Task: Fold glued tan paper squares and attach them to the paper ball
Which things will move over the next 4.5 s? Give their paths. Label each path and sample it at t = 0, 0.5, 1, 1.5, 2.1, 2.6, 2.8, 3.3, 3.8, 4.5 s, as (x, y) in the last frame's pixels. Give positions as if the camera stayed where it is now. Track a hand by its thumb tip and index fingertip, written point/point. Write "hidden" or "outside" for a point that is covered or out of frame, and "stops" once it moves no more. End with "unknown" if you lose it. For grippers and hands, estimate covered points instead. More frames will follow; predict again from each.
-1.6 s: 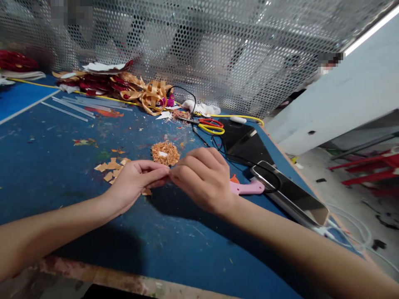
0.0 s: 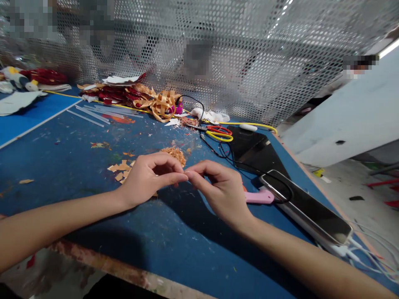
pink hot glue gun: (249, 197) (249, 197) (249, 197) (233, 190) (264, 221) (235, 237) (234, 239) (237, 240) (273, 193) (262, 225)
left hand: (190, 176)/(181, 179) (167, 165)/(165, 171) (163, 170)/(157, 172) (177, 187)/(170, 186) (175, 216)/(185, 216) (174, 216)/(187, 214) stops
right hand: (185, 173)/(183, 180) (164, 201)/(163, 198) (169, 196)/(173, 198) (247, 200)/(234, 180) (266, 209)/(247, 203) (245, 221)/(232, 223) (246, 222)/(234, 225) (257, 231)/(246, 239) (249, 195)/(249, 196) (247, 216)/(246, 225)

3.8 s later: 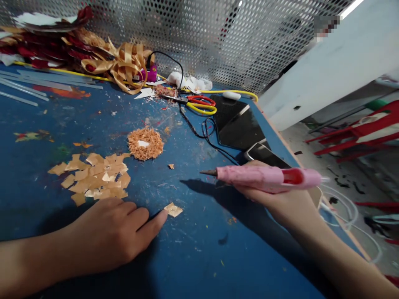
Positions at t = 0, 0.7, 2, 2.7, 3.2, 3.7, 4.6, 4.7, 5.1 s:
pink hot glue gun: (263, 177) (255, 227) (213, 172) (215, 174) (218, 174) stops
left hand: (144, 225)/(164, 214) (147, 223)/(165, 214) (142, 226)/(163, 214) (152, 223)/(160, 211) (156, 222)/(169, 209) (157, 230)/(176, 211) (167, 254)/(183, 209) (166, 253)/(178, 204) (168, 261)/(177, 209)
right hand: (234, 180)/(234, 180) (235, 211)/(233, 221) (205, 178)/(203, 178) (219, 189)/(230, 162) (250, 188)/(269, 189) (240, 191)/(247, 191) (241, 192)/(245, 193) stops

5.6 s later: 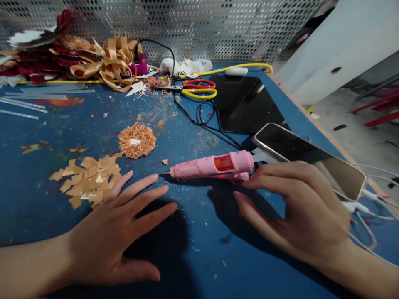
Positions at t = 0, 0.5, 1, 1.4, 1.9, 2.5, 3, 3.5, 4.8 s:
tan paper square: (176, 208) (176, 208) (172, 210) (174, 210) (201, 224) (195, 232) (195, 245) (195, 244) hidden
left hand: (161, 274)/(177, 208) (162, 273)/(177, 209) (159, 212)/(168, 212) (163, 213)/(164, 211) (188, 222)/(192, 234) (187, 231)/(191, 242) (187, 239)/(190, 249) (189, 246)/(188, 245) (144, 169)/(144, 168)
right hand: (240, 186)/(242, 187) (238, 187)/(240, 188) (236, 193)/(241, 195) (239, 200)/(242, 205) (195, 255)/(197, 233) (200, 248)/(204, 252) (210, 256)/(207, 272) (207, 252)/(204, 263) (207, 247)/(212, 262)

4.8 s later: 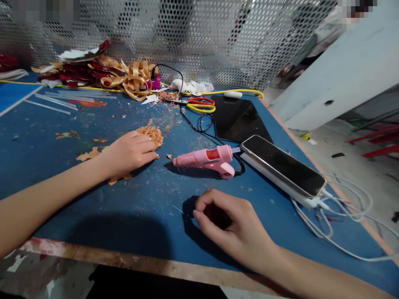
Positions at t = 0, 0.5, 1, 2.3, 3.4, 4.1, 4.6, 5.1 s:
pink hot glue gun: (203, 158) (203, 158) (203, 158) (204, 159) (228, 187) (211, 187) (207, 183) (243, 145)
tan paper square: hidden hidden hidden (124, 129) (168, 189) stops
left hand: (154, 157)/(153, 158) (154, 152)/(147, 153) (132, 142)/(126, 146) (126, 123)/(125, 125) (154, 203)/(163, 194) (151, 201)/(162, 193) (150, 201)/(163, 192) (146, 200)/(162, 194)
right hand: (198, 211)/(200, 220) (197, 212)/(199, 220) (234, 191)/(252, 189) (205, 175)/(210, 165) (214, 177)/(222, 180) (210, 173)/(212, 179) (215, 168)/(211, 175) (219, 146)/(230, 150)

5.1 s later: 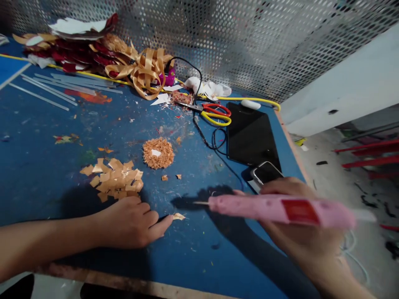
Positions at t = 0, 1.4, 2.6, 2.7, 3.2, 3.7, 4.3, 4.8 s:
pink hot glue gun: (276, 208) (238, 189) (234, 193) (234, 193) (235, 191) (243, 183) (236, 176) (233, 174)
tan paper square: (179, 217) (185, 208) (189, 214) (189, 214) (188, 216) (188, 215) (190, 215) (194, 210)
left hand: (156, 225)/(172, 220) (169, 233)/(178, 204) (175, 243)/(186, 212) (175, 240)/(185, 211) (180, 244)/(186, 210) (174, 221)/(185, 210) (183, 219)/(184, 211) (189, 206)/(192, 210)
right hand: (244, 194)/(254, 198) (233, 192)/(234, 192) (234, 196)/(232, 193) (234, 196)/(232, 194) (234, 195)/(233, 193) (240, 189)/(243, 196) (236, 192)/(249, 180) (210, 220)/(210, 209)

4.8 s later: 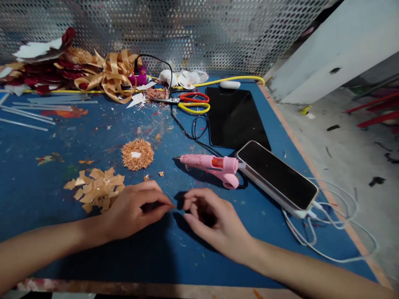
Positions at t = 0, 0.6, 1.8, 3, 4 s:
tan paper square: (173, 208) (175, 204) (178, 201) (177, 202) (175, 204)
left hand: (167, 205)/(172, 207) (167, 203)/(171, 206) (146, 185)/(148, 200) (169, 209)/(165, 199) (166, 209)/(166, 202)
right hand: (188, 215)/(186, 204) (181, 207)/(181, 213) (183, 206)/(182, 209) (182, 205)/(185, 211) (179, 208)/(182, 214)

